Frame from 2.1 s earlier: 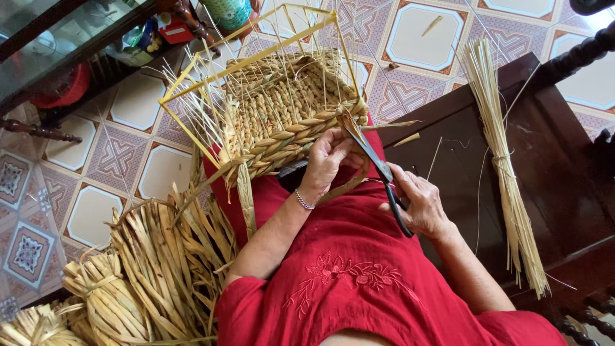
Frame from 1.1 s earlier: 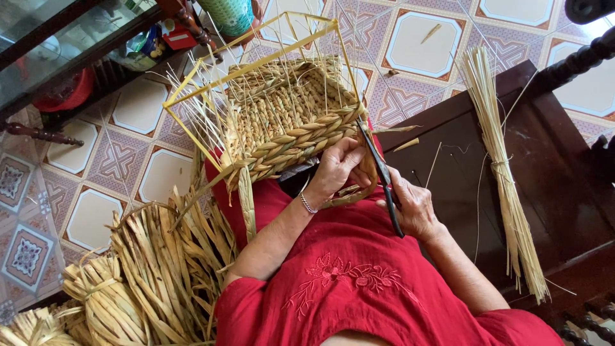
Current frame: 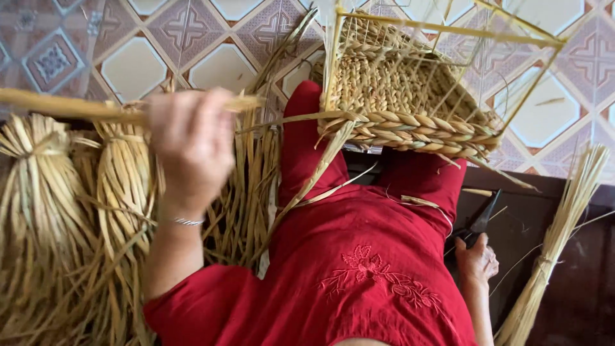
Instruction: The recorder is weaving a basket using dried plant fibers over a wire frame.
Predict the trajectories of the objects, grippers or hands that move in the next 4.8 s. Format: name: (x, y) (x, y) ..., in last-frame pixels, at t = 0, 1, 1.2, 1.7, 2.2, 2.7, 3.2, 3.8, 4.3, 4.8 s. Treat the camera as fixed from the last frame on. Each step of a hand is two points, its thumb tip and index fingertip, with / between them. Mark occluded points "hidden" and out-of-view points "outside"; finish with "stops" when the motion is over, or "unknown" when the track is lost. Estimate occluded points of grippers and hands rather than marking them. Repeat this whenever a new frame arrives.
woven basket on yellow wire frame: (413, 91) (375, 70) (378, 69) (384, 70) (381, 71) (386, 71) (394, 76) (386, 78) stops
dried plant fiber strand: (120, 111) (218, 117) (225, 109) (229, 106) (228, 105) (230, 113) (236, 117) (241, 125) (273, 138) (267, 142)
left hand: (231, 107)/(223, 98) (315, 112)/(306, 105) (327, 116)/(322, 108) (330, 136)/(317, 117) (310, 133)/(313, 118) (321, 110)/(314, 95) (304, 81)/(305, 65) (325, 100)/(323, 75) (271, 106)/(267, 98) (242, 98)/(268, 107)
right hand: (457, 240)/(483, 236) (339, 116)/(336, 110) (337, 127)/(332, 121) (340, 98)/(350, 77) (329, 118)/(319, 101) (340, 105)/(342, 98) (342, 108)/(351, 91) (321, 110)/(321, 104) (322, 109)/(325, 95) (318, 102)/(322, 100)

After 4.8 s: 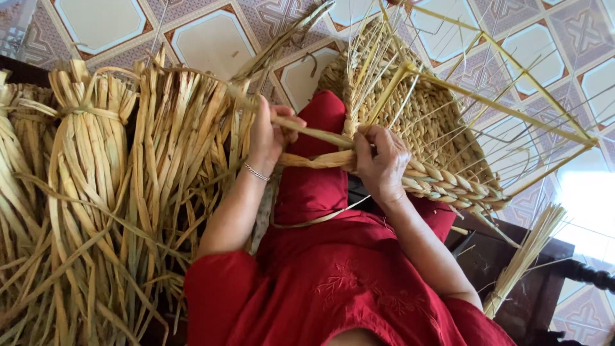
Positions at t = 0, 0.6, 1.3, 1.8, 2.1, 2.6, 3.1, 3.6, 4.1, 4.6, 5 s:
woven basket on yellow wire frame: (430, 125) (428, 125) (431, 127) (430, 123) (463, 103) (445, 79) (430, 89) (427, 99) (418, 96) (434, 97) (439, 100)
dried plant fiber strand: (293, 161) (313, 164) (269, 150) (264, 92) (364, 66) (435, 68) (416, 112) (427, 128) (411, 124) (423, 160) (422, 143)
left hand: (265, 95)/(291, 111) (327, 148)/(322, 143) (343, 166)/(332, 151) (348, 126)/(348, 109) (330, 139)/(330, 134) (308, 53)/(283, 38) (333, 87)/(306, 53) (429, 171)/(439, 168) (471, 158)/(467, 151) (472, 178)/(480, 168) (473, 178)/(505, 152)
right hand: (359, 134)/(365, 133) (366, 141)/(366, 128) (365, 138)/(368, 139) (361, 137)/(374, 137) (430, 112)/(437, 104) (588, 146)/(587, 132) (512, 162)/(555, 149) (500, 162)/(505, 152) (506, 164)/(506, 160) (502, 162)/(504, 157) (501, 167)/(499, 161)

